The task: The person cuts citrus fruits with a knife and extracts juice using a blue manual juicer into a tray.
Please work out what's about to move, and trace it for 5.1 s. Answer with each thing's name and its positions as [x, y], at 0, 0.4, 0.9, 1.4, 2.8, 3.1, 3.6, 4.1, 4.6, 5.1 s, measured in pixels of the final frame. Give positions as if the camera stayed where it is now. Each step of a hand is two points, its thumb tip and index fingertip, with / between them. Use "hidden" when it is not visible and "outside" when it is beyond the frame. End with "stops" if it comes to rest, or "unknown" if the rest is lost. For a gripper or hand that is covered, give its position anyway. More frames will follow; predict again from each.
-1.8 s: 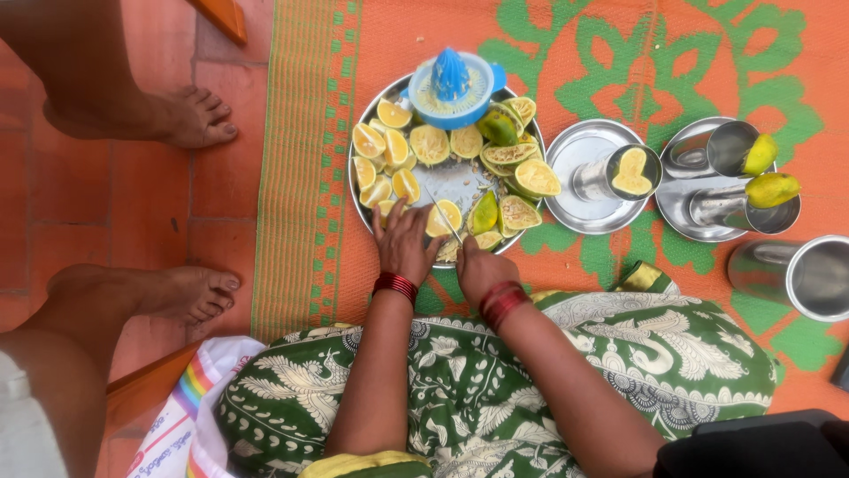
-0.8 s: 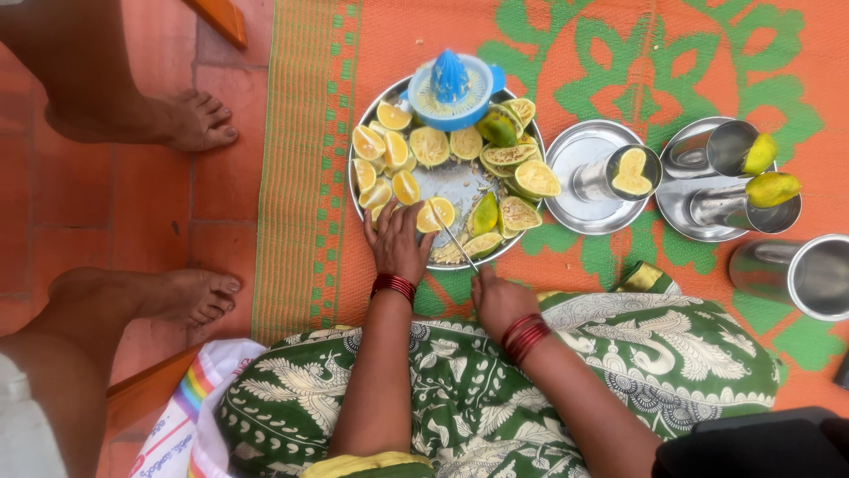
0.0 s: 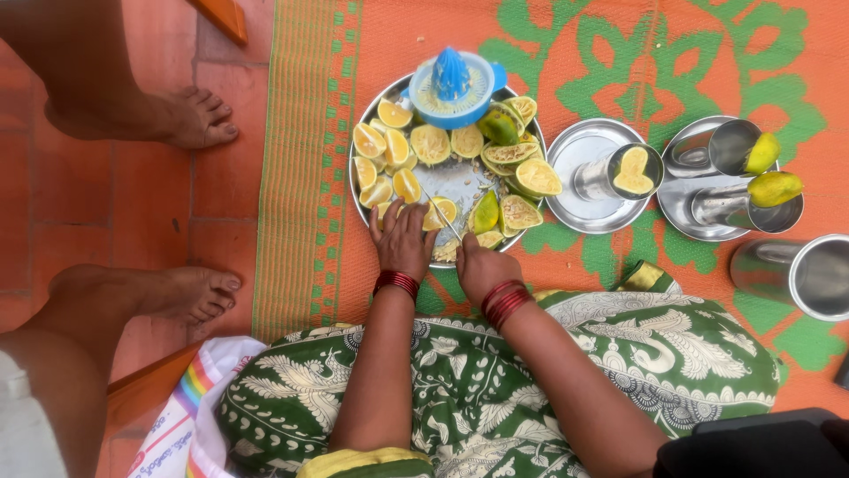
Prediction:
knife with red and grey handle: [448, 226] [444, 220] [454, 240] [458, 241] [458, 240] [454, 228] [456, 233] [458, 237] [461, 241] [484, 254]
left hand: [436, 231]/[424, 206] [435, 231]/[427, 210] [431, 227]/[423, 205] [428, 227]/[413, 202] [424, 221]/[413, 199] [422, 224]/[416, 203] [421, 227]/[418, 205] [418, 224]/[425, 202] [422, 222]/[415, 195] [419, 229]/[419, 199]
right hand: [457, 249]/[471, 251] [451, 237]/[464, 241] [462, 272]/[472, 263] [468, 267]/[480, 269] [472, 271]/[486, 273] [455, 247]/[467, 248] [453, 249]/[467, 248] [456, 258]/[468, 252] [466, 263]/[480, 265] [495, 283]/[505, 280]

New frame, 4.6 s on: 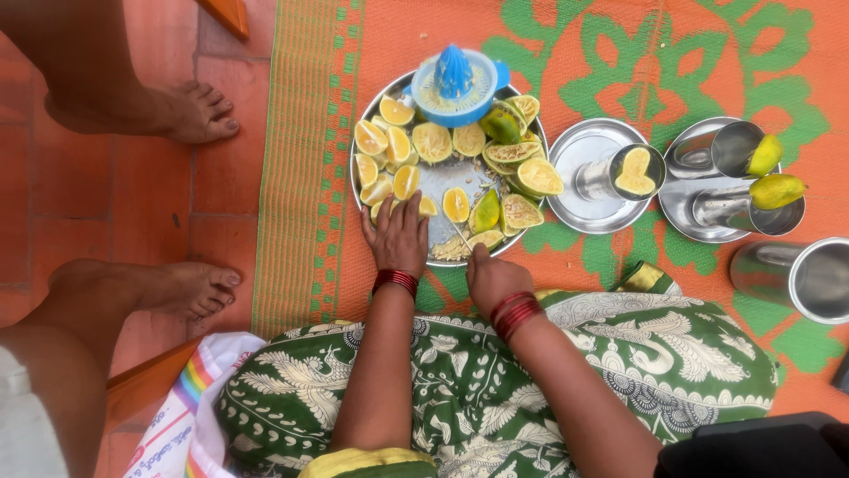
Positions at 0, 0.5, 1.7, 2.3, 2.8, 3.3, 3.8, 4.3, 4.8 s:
knife with red and grey handle: [463, 239] [486, 252] [484, 242] [486, 241] [491, 234] [497, 233] [515, 211] [501, 218] [503, 214]
yellow citrus wedge: [427, 207] [429, 206] [419, 209] [400, 200] [394, 201] [383, 185] [394, 191] stops
left hand: [424, 219]/[417, 192] [421, 226]/[421, 196] [424, 224]/[404, 202] [409, 215]/[385, 195] [403, 216]/[380, 195] [393, 199]/[371, 181] [450, 203]/[437, 172] [461, 225]/[451, 188] [465, 220]/[450, 189]
right hand: [469, 260]/[482, 263] [497, 281]/[507, 278] [494, 269]/[499, 258] [493, 268]/[501, 261] [496, 263]/[506, 260] [498, 257]/[507, 260] [515, 243]/[518, 246] [503, 251]/[508, 258] [505, 247]/[507, 251]

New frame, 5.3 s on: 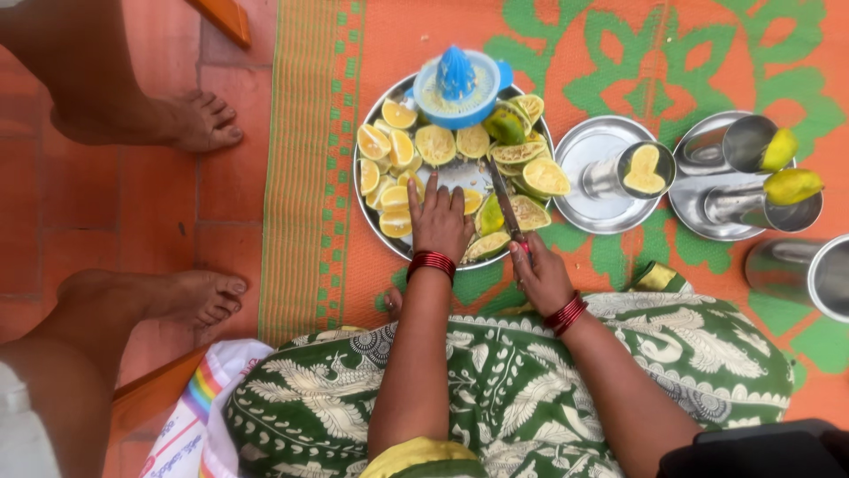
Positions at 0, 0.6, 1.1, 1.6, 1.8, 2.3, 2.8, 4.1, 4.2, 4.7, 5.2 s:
yellow citrus wedge: [470, 202] [467, 203] [389, 171] [395, 171] [399, 169] [390, 156] stops
left hand: [466, 214]/[454, 189] [465, 217]/[450, 187] [399, 189]/[364, 160] [403, 192]/[371, 161] [408, 198]/[376, 165] [404, 216]/[402, 213] [431, 243]/[417, 225] [195, 261]/[227, 295] [185, 267]/[229, 301] [224, 272]/[227, 292] [239, 299]/[237, 309]
right hand: [511, 247]/[514, 251] [511, 247]/[513, 253] [520, 246]/[522, 253] [516, 253]/[521, 262] [518, 255]/[523, 263] [518, 255]/[523, 259] [515, 234]/[524, 223] [525, 245]/[527, 241] [524, 244]/[525, 239] [514, 248]/[517, 246] [499, 246]/[499, 241]

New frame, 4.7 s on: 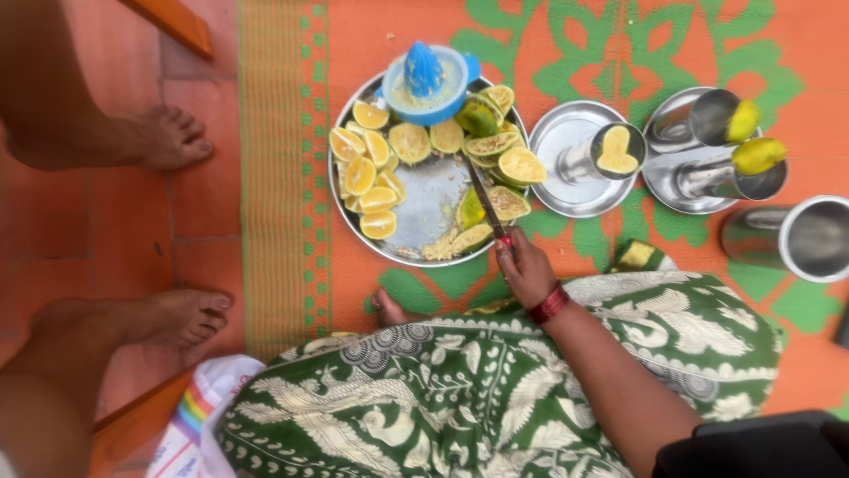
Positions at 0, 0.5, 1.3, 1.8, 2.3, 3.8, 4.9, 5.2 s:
knife with red and grey handle: [492, 216] [477, 215] [478, 219] [512, 216] [526, 206] [527, 186] [524, 192] [483, 245]
green pointed citrus peel: [471, 207] [471, 207] [471, 207] [471, 207] [471, 207] [457, 194] [473, 173] [473, 173]
left hand: [199, 293]/[205, 313] [218, 318]/[217, 329] [257, 301]/[262, 311] [267, 296]/[273, 303] [271, 294]/[282, 301] [458, 215]/[447, 213] [447, 228]/[431, 213] [409, 253]/[394, 243]
right hand: [499, 244]/[501, 241] [483, 243]/[483, 237] [486, 247]/[487, 244] [519, 244]/[520, 240] [532, 234]/[525, 239] [538, 210]/[534, 225] [536, 220]/[535, 229] [507, 269]/[511, 259]

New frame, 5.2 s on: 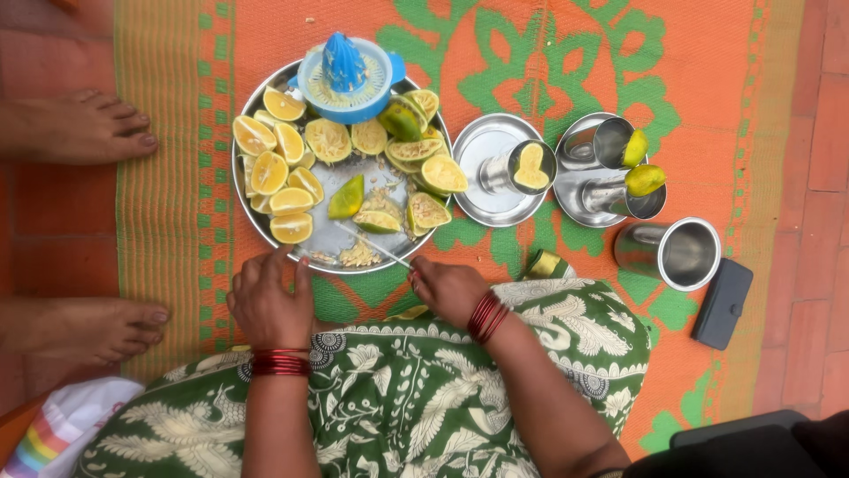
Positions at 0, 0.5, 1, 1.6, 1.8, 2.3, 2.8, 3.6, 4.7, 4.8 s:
knife with red and grey handle: [389, 254] [371, 264] [372, 195] [321, 190] [282, 173] [238, 157] [221, 183] stops
blue manual citrus juicer: [345, 77] [345, 77] [345, 77] [345, 77] [385, 67] [395, 52] [471, 137] [423, 168] [374, 186] [370, 186]
left hand: [305, 261]/[287, 249] [292, 254]/[284, 245] [290, 213]/[290, 206] [348, 250]/[348, 236] [306, 234]/[300, 221] [261, 214]/[235, 201] [238, 234]/[209, 224] [267, 231]/[211, 213] [267, 232]/[200, 216] [267, 231]/[201, 216]
right hand: [414, 279]/[416, 268] [390, 286]/[398, 279] [393, 217]/[395, 209] [434, 112]/[434, 103] [432, 50]/[442, 52] [422, 66]/[440, 71] [489, 146]/[497, 153] [453, 180]/[461, 184] [409, 196]/[421, 203] [406, 197]/[416, 204]

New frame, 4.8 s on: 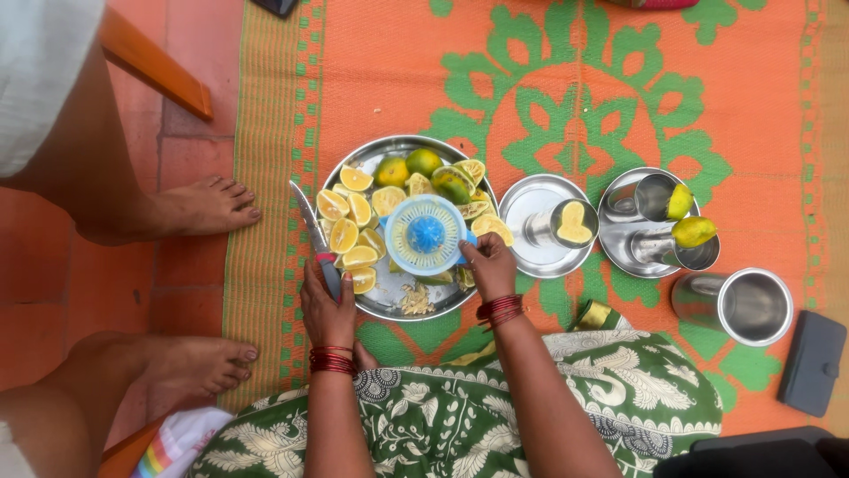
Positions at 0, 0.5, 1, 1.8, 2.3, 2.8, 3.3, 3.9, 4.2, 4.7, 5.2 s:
blue manual citrus juicer: [424, 235] [424, 229] [424, 229] [424, 229] [424, 229] [424, 229] [421, 234] [425, 284] [450, 288] [468, 302] [476, 298]
large steel jug with wide rim: [738, 304] [738, 304] [738, 304] [737, 294] [704, 297] [584, 337] [559, 336] [530, 316] [528, 319] stops
left hand: [348, 274]/[303, 263] [343, 274]/[299, 261] [333, 269]/[287, 258] [340, 277]/[308, 259] [346, 284]/[321, 264] [455, 289]/[454, 285] [457, 256]/[460, 253] [402, 324]/[390, 313] [400, 311]/[392, 281] [419, 293]/[422, 268] [434, 286]/[432, 257]
right hand: [462, 243]/[472, 249] [542, 226]/[534, 215] [800, 329]/[785, 327] [763, 330]/[754, 327] [736, 332]/[726, 336] [621, 342]/[613, 344] [590, 337]/[583, 338] [554, 316]/[552, 320] [553, 317]/[555, 326] [549, 318]/[554, 329] [548, 311]/[549, 313]

